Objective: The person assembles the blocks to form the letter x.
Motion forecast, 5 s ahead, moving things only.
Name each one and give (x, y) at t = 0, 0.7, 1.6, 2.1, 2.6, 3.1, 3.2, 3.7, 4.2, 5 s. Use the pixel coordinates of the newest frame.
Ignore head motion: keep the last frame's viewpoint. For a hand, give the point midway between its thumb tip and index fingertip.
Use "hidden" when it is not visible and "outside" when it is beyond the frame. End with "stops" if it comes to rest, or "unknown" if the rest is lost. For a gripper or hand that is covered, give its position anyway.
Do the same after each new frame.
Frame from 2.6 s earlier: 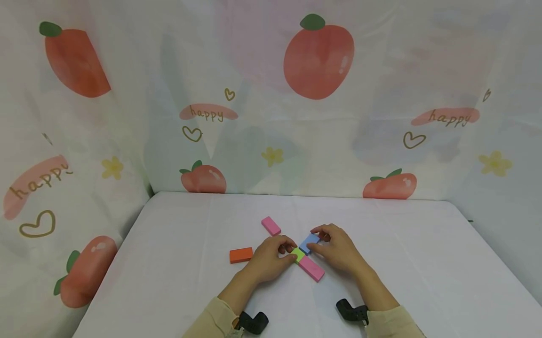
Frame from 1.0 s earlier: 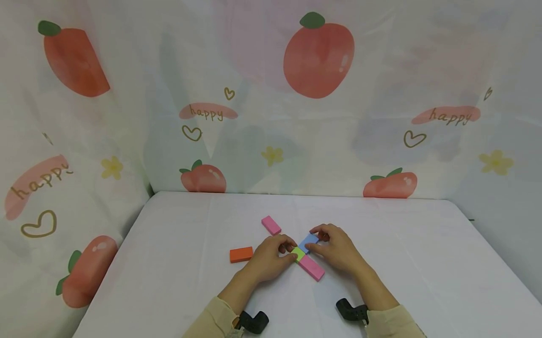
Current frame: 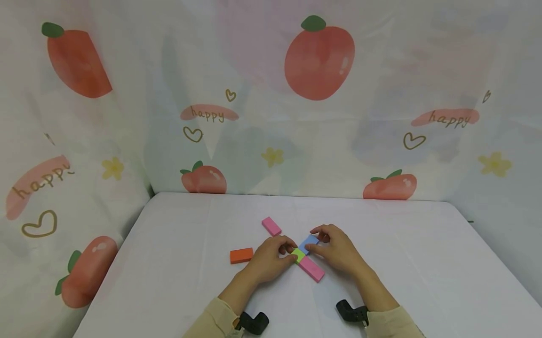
right hand: (318, 240) (318, 238) (318, 241) (318, 247) (316, 253) (314, 257) stops

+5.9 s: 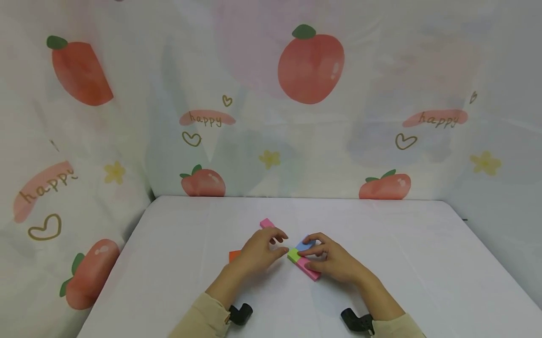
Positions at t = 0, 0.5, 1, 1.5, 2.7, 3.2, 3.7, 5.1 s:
left hand: (297, 243) (287, 240) (276, 242) (267, 246) (260, 251) (261, 253) stops

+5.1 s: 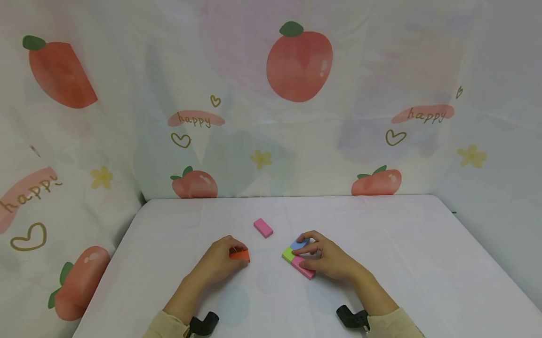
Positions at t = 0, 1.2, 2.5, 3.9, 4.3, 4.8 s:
orange rectangular block: (239, 256) (242, 257) (246, 257) (251, 258) stops
left hand: (257, 255) (260, 256) (264, 257) (269, 258) stops

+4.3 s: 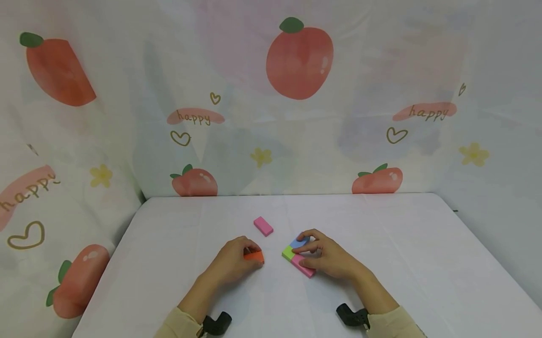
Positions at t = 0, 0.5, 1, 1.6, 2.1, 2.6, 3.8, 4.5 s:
orange rectangular block: (253, 257) (254, 257) (256, 258) (258, 257) (260, 257) (262, 258) (268, 260) (271, 261)
left hand: (271, 256) (272, 257) (273, 257) (275, 257) (276, 257) (279, 257) (285, 259) (286, 259)

